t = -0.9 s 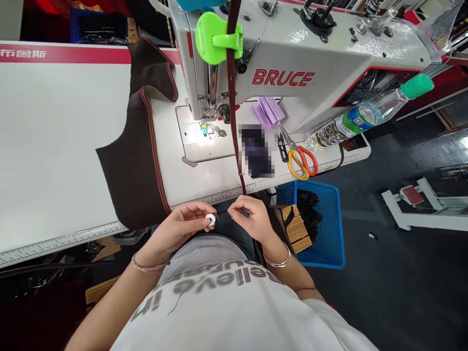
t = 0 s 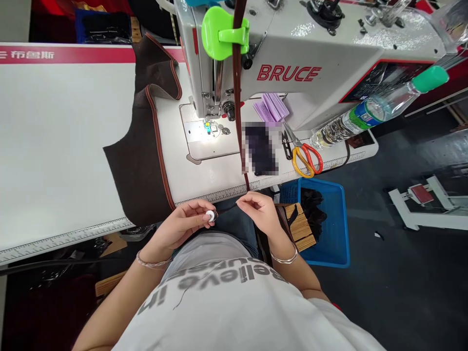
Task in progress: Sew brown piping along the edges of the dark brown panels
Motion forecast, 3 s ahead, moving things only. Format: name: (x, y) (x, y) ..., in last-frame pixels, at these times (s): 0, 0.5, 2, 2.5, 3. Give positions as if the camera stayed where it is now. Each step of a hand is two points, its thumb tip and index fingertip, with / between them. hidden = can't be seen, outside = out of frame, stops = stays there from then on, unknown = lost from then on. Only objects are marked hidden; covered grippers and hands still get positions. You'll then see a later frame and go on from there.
left hand: (211, 217)/(214, 211) (208, 215)/(210, 210) (216, 203)/(216, 204) unknown
right hand: (237, 202)/(237, 207) (244, 199)/(244, 204) (220, 214)/(219, 207) (231, 222)/(227, 221) (234, 220)/(229, 221)

